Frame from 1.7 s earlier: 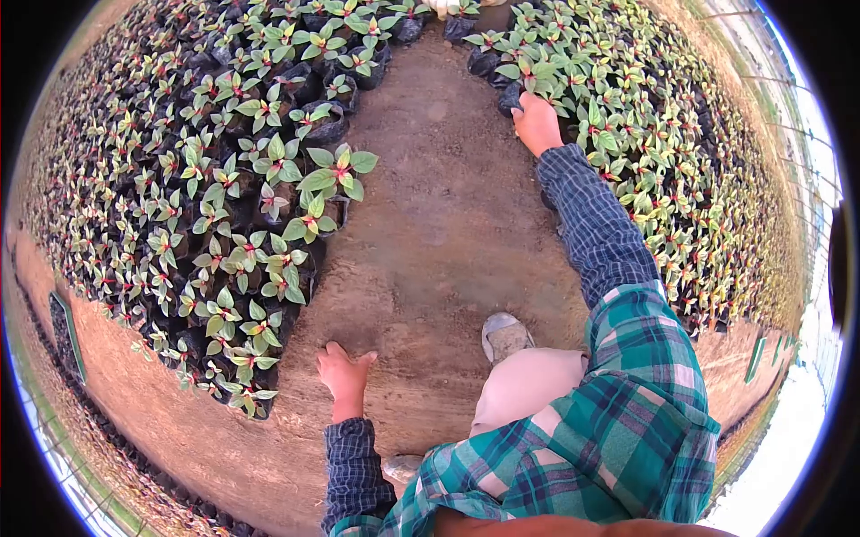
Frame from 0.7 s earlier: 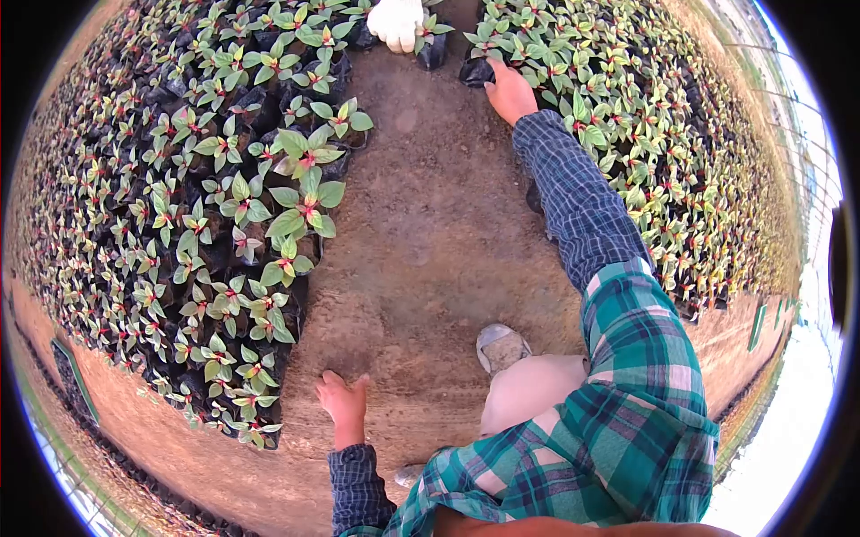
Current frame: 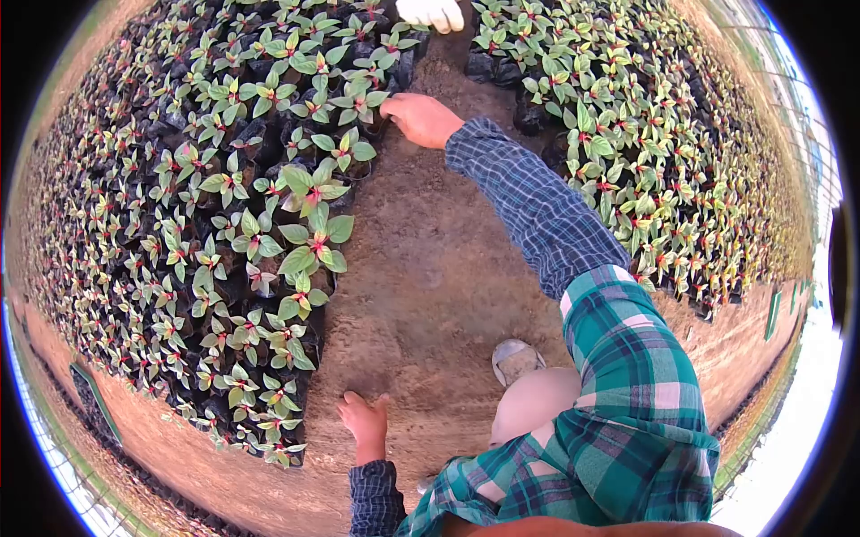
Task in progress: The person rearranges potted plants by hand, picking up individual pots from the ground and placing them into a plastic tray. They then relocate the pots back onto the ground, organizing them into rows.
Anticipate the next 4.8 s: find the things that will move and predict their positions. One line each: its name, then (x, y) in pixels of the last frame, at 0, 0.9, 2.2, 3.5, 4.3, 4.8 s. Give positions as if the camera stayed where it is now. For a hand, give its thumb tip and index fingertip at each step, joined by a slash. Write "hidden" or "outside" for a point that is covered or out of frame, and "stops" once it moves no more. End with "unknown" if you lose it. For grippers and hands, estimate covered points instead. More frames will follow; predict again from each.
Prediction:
seedling in black bag pot: (363, 105) (316, 243) stops
small seedlings in black bag pots: hidden hidden (322, 379) (328, 466) stops
seedlings in black bag pots: hidden hidden hidden (561, 368) (575, 279) (383, 396)
left hand: (385, 399)/(354, 399) (386, 400)/(355, 398) (338, 454)/(334, 451) (342, 472)/(342, 455) (373, 458)/(378, 442) (400, 444)/(384, 440)
right hand: (390, 119)/(382, 109) (489, 75)/(500, 58) (337, 376)/(329, 368) (388, 397)/(376, 391) (574, 280)/(589, 251) (409, 375)/(416, 368)

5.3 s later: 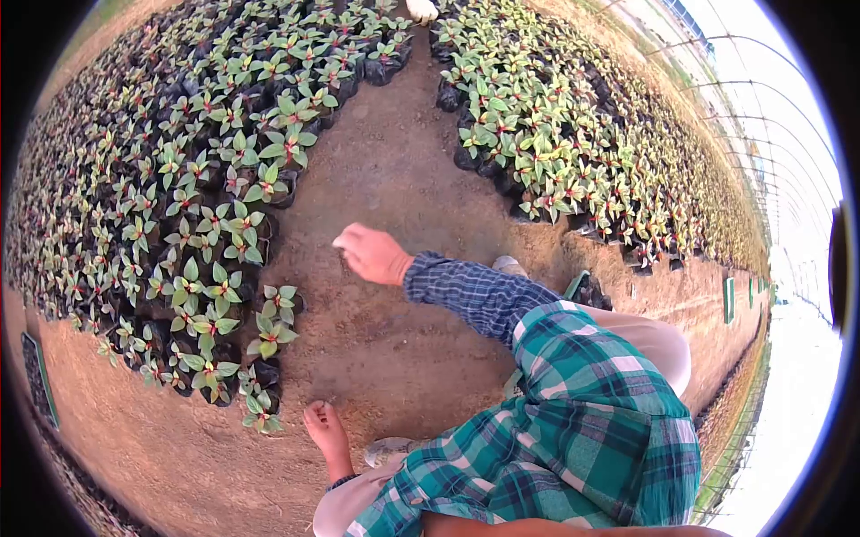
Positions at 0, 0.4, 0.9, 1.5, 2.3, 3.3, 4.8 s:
seedlings in black bag pots: (470, 150) (471, 150) (294, 223) (290, 241) stops
seedlings in black bag pots: hidden hidden hidden (486, 127) (329, 156) (324, 175) (324, 175)
large-leaved seedlings in black bag pots: hidden hidden hidden hidden hidden (401, 91) (344, 128)
left hand: (331, 407)/(321, 402) (330, 411)/(324, 410) (333, 408)/(323, 409) (335, 391)/(320, 387) (354, 323)/(306, 327) stops
right hand: (349, 255)/(339, 244) (474, 170)/(479, 162) (318, 244)/(317, 237) (487, 160)/(484, 145) (353, 180)/(348, 175) (408, 117)/(413, 110) (400, 88)/(397, 82)

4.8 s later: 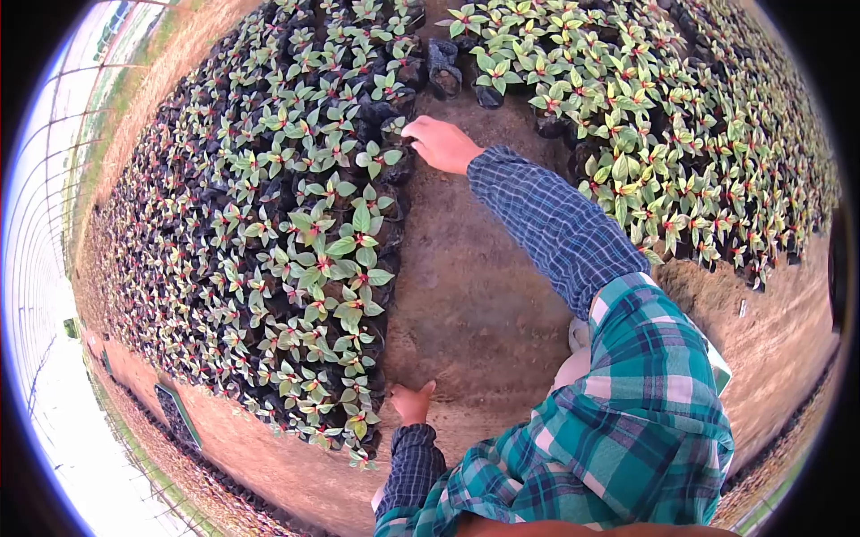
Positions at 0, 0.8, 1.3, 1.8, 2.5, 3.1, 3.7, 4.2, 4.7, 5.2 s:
black soil bags without plants: (445, 67) (441, 78) (682, 244) (679, 436) (621, 436) (631, 438) (616, 444) (628, 443) (608, 441) (616, 431)
left hand: (435, 385)/(399, 386) (437, 388)/(400, 387) (420, 376)/(402, 382) (416, 366)/(410, 387) (413, 368)/(399, 375) (407, 373)/(396, 384) (416, 371)/(404, 389) (395, 362)/(387, 374) (428, 378)/(416, 385) (419, 369)/(409, 387)
right hand: (416, 144)/(408, 136) (437, 81)/(444, 76) (695, 244)/(705, 237) (677, 440)/(681, 442) (612, 444)/(614, 451) (617, 421)/(623, 418) (644, 432)/(650, 429) (647, 442)/(645, 438) (609, 442)/(607, 443) (601, 439)/(636, 434)

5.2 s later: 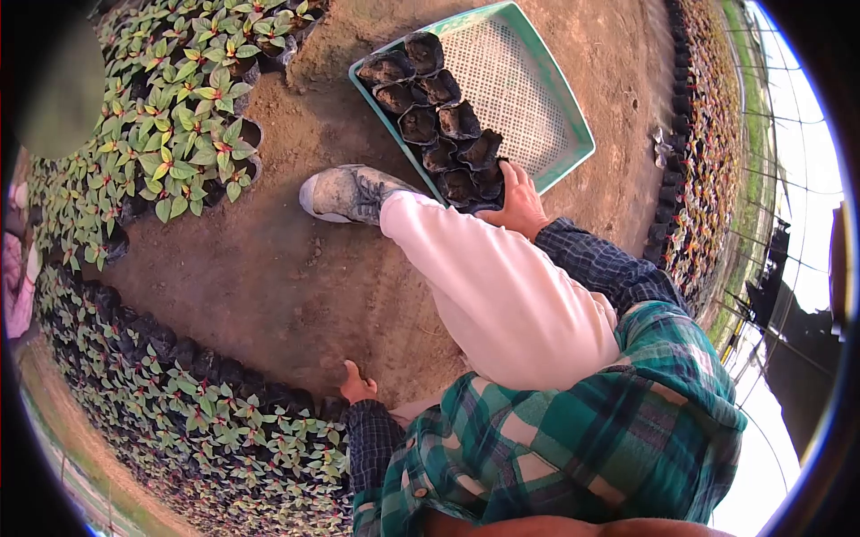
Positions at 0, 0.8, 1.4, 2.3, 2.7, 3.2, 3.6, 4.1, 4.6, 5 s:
green plastic tray: (473, 110) (469, 98) (526, 104) (510, 72) stops
seedlings in black bag pots: hidden (236, 161) (236, 161) (235, 161) (243, 240) (254, 376) (377, 429) (407, 419) stops
seedlings in black bag pots: hidden hidden hidden hidden hidden hidden hidden hidden (198, 205) (185, 186)
left hand: (341, 361)/(357, 374) (345, 358)/(354, 369) (346, 360)/(353, 368) (352, 359)/(350, 385) (352, 356)/(353, 384) (349, 368)/(356, 388) (421, 426)/(425, 423) (432, 409)/(438, 406) stops
right hand: (484, 213)/(506, 162) (372, 170)/(364, 164) (450, 87)/(449, 84) (260, 165)/(252, 163) (268, 239)/(261, 231) (269, 360)/(260, 359) (383, 410)/(375, 414) (413, 397)/(411, 403) (225, 200)/(200, 199) (214, 179)/(203, 171)

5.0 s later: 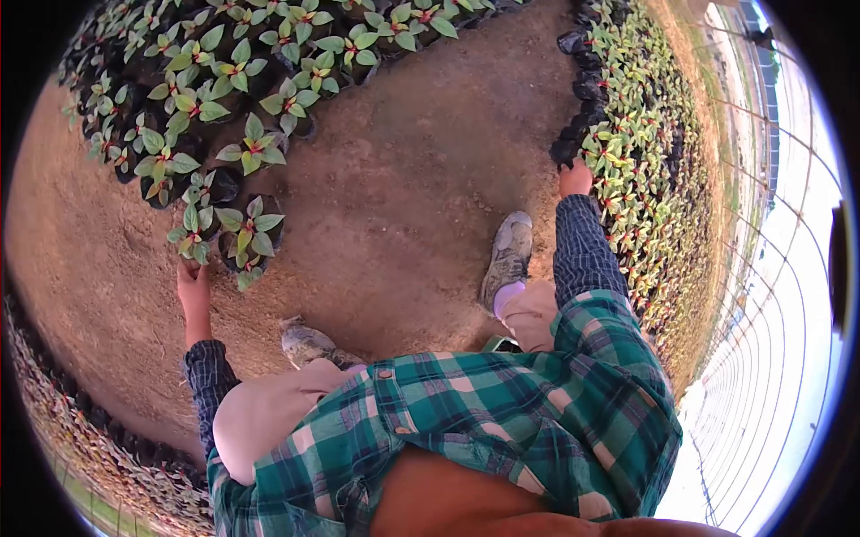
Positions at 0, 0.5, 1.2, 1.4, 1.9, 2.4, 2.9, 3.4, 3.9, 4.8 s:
seedlings in black bag pots: (575, 145) (366, 133) (325, 157) stops
seedlings in black bag pots: hidden hidden (589, 141) (586, 138) (534, 85) (427, 84) stops
seedling in black bag pot: hidden hidden hidden hidden hidden (609, 85) (598, 84) (482, 44) (460, 71) (460, 71)
pair of seedlings in black bag pots: hidden hidden hidden hidden hidden hidden (592, 42) (592, 42) (580, 43) (537, 24)
left hand: (202, 262)/(197, 265) (207, 259)/(198, 263) (200, 272)/(200, 281) (187, 318)/(192, 322) (132, 435)/(131, 425) (299, 382)/(279, 373) (301, 359)/(281, 348) (315, 351)/(285, 335) (296, 365)/(275, 355) (310, 339)/(287, 329)
right hand: (562, 164)/(572, 160) (385, 161)/(387, 148) (576, 176)/(577, 160) (575, 159)/(586, 145) (522, 111)/(533, 107) (456, 98)/(456, 85) (580, 90)/(588, 89) (479, 78)/(485, 75) (571, 53)/(573, 56) (529, 36)/(531, 40)

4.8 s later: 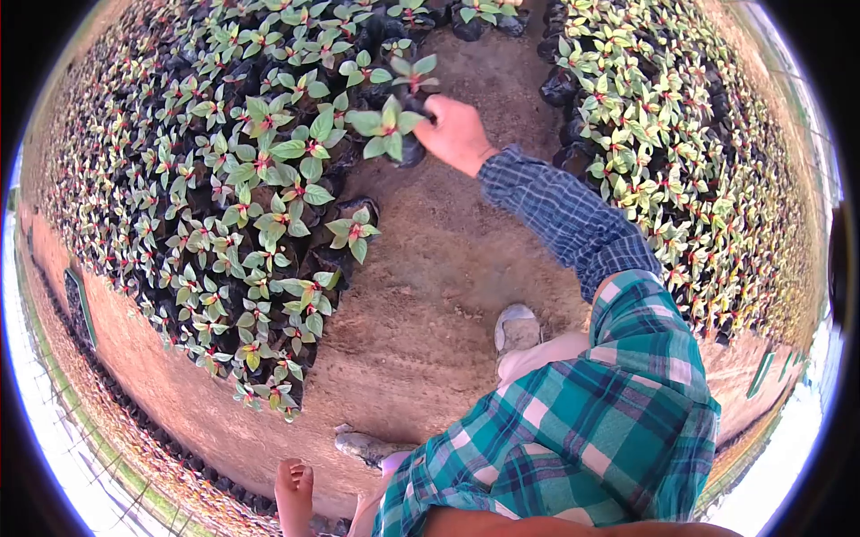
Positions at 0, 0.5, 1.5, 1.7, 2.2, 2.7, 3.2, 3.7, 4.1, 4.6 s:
pair of seedlings in black bag pots: (400, 114) (389, 158) stops
seedling in black bag pot: (563, 78) (566, 58) (421, 94) stops
small seedlings in black bag pots: hidden hidden (574, 67) (564, 48) (529, 36) (449, 54) stops
seedlings in black bag pots: hidden hidden hidden hidden hidden hidden hidden (562, 11) (539, 33) (513, 60)
left hand: (309, 471)/(300, 463) (305, 472)/(295, 463) (308, 455)/(296, 445) (308, 453)/(296, 442) (314, 449)/(303, 439) (302, 439)/(295, 435) (366, 431)/(363, 430) (367, 420)/(365, 420) (356, 402)/(352, 403) (363, 355)/(348, 363)
right hand: (416, 120)/(428, 116) (534, 81)/(543, 72) (467, 94)/(466, 81) (545, 59)/(564, 47) (528, 50)/(532, 47) (524, 50)/(523, 41) (551, 18)/(565, 16) (557, 23)/(565, 27) (549, 51)/(549, 47) (523, 110)/(523, 93)

